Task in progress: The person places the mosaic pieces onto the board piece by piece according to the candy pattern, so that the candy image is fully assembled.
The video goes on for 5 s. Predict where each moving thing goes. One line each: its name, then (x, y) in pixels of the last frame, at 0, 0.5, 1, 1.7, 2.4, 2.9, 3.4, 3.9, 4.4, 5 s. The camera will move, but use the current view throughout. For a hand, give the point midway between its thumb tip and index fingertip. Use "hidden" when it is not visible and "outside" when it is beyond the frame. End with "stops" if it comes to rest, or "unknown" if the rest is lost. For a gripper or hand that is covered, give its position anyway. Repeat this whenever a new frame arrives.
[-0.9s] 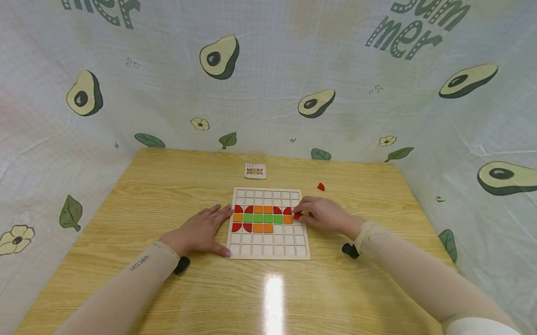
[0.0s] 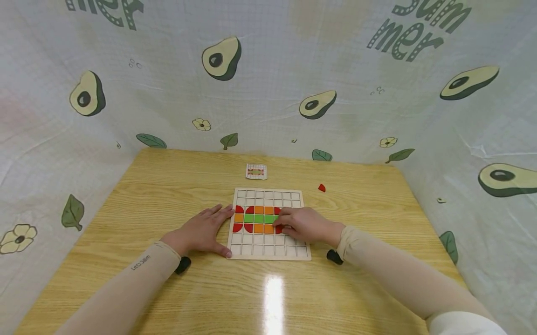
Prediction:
red quarter-circle mosaic piece: (322, 188) (322, 188) (322, 188) (320, 189) (321, 196) (326, 201) (322, 208) (322, 211) stops
right hand: (279, 232) (279, 230) (310, 211) (324, 194) (326, 199) (328, 202) (322, 212) stops

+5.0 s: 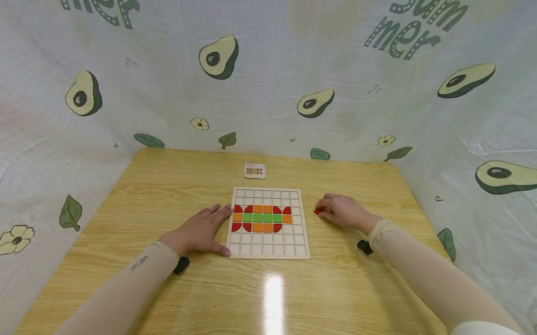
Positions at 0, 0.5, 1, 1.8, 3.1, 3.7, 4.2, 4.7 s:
red quarter-circle mosaic piece: (318, 211) (320, 211) (320, 211) (311, 212) (289, 227) stops
right hand: (320, 215) (321, 213) (321, 214) (313, 215) (288, 232) (289, 232) (291, 230) (298, 230)

